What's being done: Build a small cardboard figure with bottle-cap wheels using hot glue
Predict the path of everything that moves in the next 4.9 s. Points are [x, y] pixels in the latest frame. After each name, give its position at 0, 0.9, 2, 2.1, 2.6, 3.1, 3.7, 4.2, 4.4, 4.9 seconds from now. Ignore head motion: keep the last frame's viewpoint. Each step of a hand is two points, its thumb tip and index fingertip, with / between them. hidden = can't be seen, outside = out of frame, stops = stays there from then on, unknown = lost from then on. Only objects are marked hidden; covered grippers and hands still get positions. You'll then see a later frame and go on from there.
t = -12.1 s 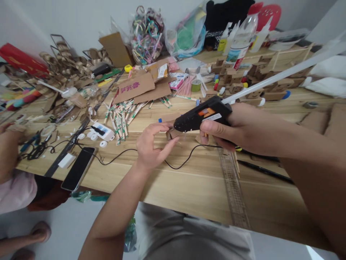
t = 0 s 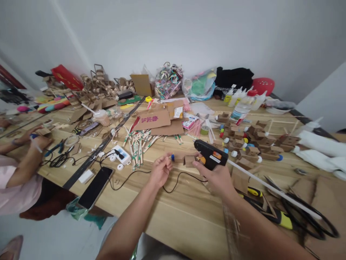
black hot glue gun: [212, 155] [245, 150] [250, 163] [251, 163] [236, 174] [236, 173] [235, 173] [236, 173] [237, 172] [245, 170]
small folded cardboard box: [190, 160] [209, 149] [208, 158] [208, 159] [192, 155] [194, 154] [193, 153] [194, 152] [194, 152] [196, 149]
left hand: [173, 156]/[170, 155] [211, 158]/[205, 141] [214, 164]/[210, 152] [212, 163]/[207, 151] [191, 150]/[196, 147] [191, 150]/[197, 148] [192, 148]/[197, 147] [191, 148]/[196, 147] [192, 148]/[197, 147] [191, 147]/[195, 144]
right hand: [190, 159]/[196, 156] [212, 148]/[227, 154] [207, 160]/[213, 152] [211, 161]/[214, 152] [225, 180]/[217, 164] [221, 179]/[219, 168] [223, 178]/[216, 163] [223, 177]/[215, 161] [222, 176]/[216, 164] [223, 169]/[212, 166]

